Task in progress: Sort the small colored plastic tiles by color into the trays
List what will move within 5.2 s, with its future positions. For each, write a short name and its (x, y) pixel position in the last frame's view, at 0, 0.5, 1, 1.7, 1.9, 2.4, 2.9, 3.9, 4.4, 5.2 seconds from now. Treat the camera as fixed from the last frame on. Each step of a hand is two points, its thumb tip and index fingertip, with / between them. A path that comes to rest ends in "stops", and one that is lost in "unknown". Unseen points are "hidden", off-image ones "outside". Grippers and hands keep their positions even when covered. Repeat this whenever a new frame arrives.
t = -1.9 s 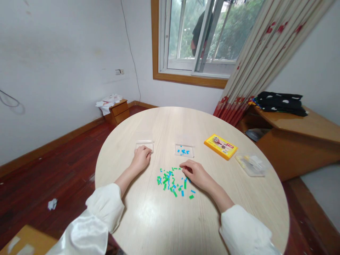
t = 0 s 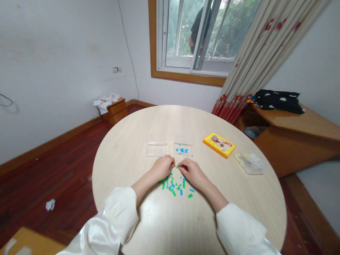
small green tile: (172, 167) (157, 150) (157, 151) (157, 151) (157, 151) hidden hidden hidden hidden hidden
small green tile: (177, 167) (177, 167) (177, 167) (159, 151) (154, 147) (154, 149) (154, 149) (154, 149) (154, 149) hidden
small green tile: (164, 170) (164, 170) (164, 170) (164, 170) (164, 170) (164, 170) (164, 170) (164, 170) (163, 169) (161, 150)
left hand: (172, 164)/(174, 166) (156, 148)/(159, 149) (172, 161)/(174, 160) (163, 153)/(166, 155) (154, 148)/(157, 147) (168, 167)/(171, 168) (168, 168)/(170, 171) (162, 168)/(165, 170) (161, 169)/(163, 174) (163, 153)/(162, 152)
right hand: (180, 168)/(177, 169) (180, 168)/(176, 167) (181, 166)/(176, 163) stops

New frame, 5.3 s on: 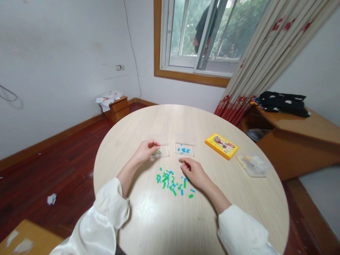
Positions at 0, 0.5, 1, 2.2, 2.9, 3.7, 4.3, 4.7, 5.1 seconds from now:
small blue tile: (173, 173) (173, 173) (173, 173) (173, 173) (173, 172) (175, 169) (188, 151) (188, 151) hidden
small blue tile: hidden hidden hidden hidden (162, 170) (164, 170) (167, 167) (169, 166) (170, 166)
left hand: (159, 148)/(159, 148) (160, 165)/(165, 168) (157, 169)/(163, 172) (163, 160)/(166, 162) (162, 162)/(165, 163) (160, 170)/(163, 173) (164, 167)/(166, 170) (168, 164)/(170, 166) (164, 175)/(167, 176)
right hand: (182, 166)/(177, 162) (182, 166)/(178, 162) (182, 165)/(178, 162) (182, 166)/(177, 162) (175, 173)/(169, 174) (176, 168)/(173, 170) (190, 153)/(185, 150) (177, 165)/(172, 163) (172, 167)/(169, 169)

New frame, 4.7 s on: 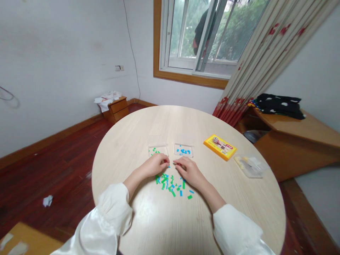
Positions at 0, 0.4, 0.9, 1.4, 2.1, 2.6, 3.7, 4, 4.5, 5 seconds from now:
small blue tile: (168, 166) (170, 167) (189, 148) (190, 147) hidden hidden hidden hidden hidden hidden
small green tile: hidden hidden hidden (165, 174) (162, 171) (161, 172) (161, 167) (161, 165) (156, 149) (156, 149)
left hand: (167, 165)/(169, 167) (163, 176)/(166, 177) (163, 173)/(165, 176) (162, 176)/(167, 177) (160, 173)/(163, 174) (160, 177)/(164, 173) (162, 170)/(164, 174) (162, 167)/(164, 170) (157, 152)/(160, 150) (156, 169)/(165, 171)
right hand: (176, 166)/(171, 164) (171, 168)/(168, 170) (190, 149)/(186, 146) (189, 153)/(185, 150) (187, 154)/(183, 150) stops

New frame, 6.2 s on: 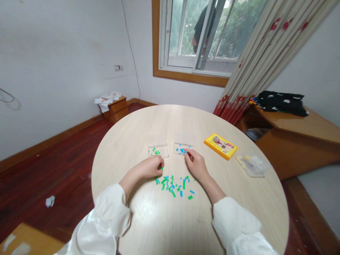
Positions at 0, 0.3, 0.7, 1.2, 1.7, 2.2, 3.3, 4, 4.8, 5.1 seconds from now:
small green tile: (161, 169) (161, 166) (155, 152) hidden hidden hidden hidden hidden hidden hidden
small blue tile: hidden hidden hidden (166, 177) (166, 177) (166, 176) (187, 147) hidden hidden hidden
small blue tile: hidden hidden hidden (159, 173) (159, 173) (159, 173) hidden (170, 161) (187, 148) hidden
left hand: (159, 171)/(162, 171) (158, 169)/(161, 169) (153, 154)/(155, 153) (160, 159)/(162, 160) (156, 173)/(161, 174) (157, 175)/(161, 176) (164, 161)/(166, 163) (170, 161)/(166, 158) (172, 177)/(174, 173) (172, 179)/(177, 177)
right hand: (186, 154)/(182, 151) (186, 154)/(182, 151) (186, 154)/(181, 151) (172, 173)/(167, 171) (170, 178)/(163, 177) (167, 179)/(163, 178) (187, 149)/(184, 145) (171, 162)/(168, 162) (187, 150)/(184, 148) (185, 153)/(182, 151)

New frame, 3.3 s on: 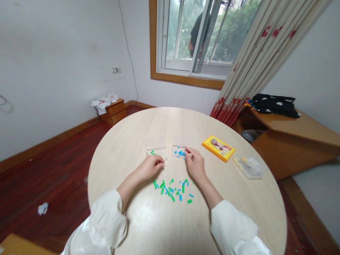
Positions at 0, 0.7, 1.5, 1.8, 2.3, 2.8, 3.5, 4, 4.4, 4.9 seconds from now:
small blue tile: hidden (168, 165) (186, 151) hidden hidden hidden hidden hidden hidden hidden
small green tile: (172, 181) (172, 181) (172, 181) (172, 181) (173, 181) (173, 182) (172, 179) (153, 153) (153, 153) hidden
left hand: (163, 165)/(165, 167) (169, 165)/(165, 162) (171, 181)/(173, 176) (171, 182)/(176, 181) (171, 179)/(174, 183) (172, 181)/(178, 182) (171, 179)/(174, 182) (153, 153)/(156, 153) (152, 153)/(155, 151) (159, 156)/(160, 158)
right hand: (185, 152)/(182, 148) (170, 166)/(167, 166) (186, 153)/(183, 151) (184, 156)/(180, 154) (183, 156)/(180, 156) (182, 156)/(179, 156) (182, 156)/(179, 157) (180, 159)/(176, 159) (169, 179)/(163, 177) (165, 184)/(161, 186)

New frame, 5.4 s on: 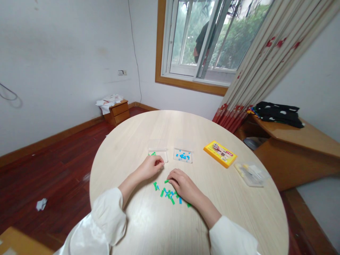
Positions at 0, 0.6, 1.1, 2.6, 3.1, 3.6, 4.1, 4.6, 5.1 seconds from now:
long green tile: (166, 181) (172, 172) (174, 171) (163, 157) hidden hidden hidden hidden hidden
long green tile: (156, 185) (156, 185) (156, 185) (156, 185) (156, 185) (155, 182) (157, 177) (160, 177) hidden
left hand: (163, 164)/(164, 167) (168, 175)/(169, 175) (169, 175)/(170, 176) (160, 159)/(162, 159) (161, 166)/(159, 168) (156, 190)/(157, 184) (156, 179)/(158, 180) (158, 182)/(159, 182) (155, 186)/(160, 189)
right hand: (170, 180)/(166, 182) (176, 173)/(174, 174) (178, 173)/(176, 174) (168, 189)/(162, 192) (171, 186)/(165, 190) (171, 186)/(165, 189) (169, 188)/(165, 190) (169, 187)/(165, 189) (170, 191)/(165, 193)

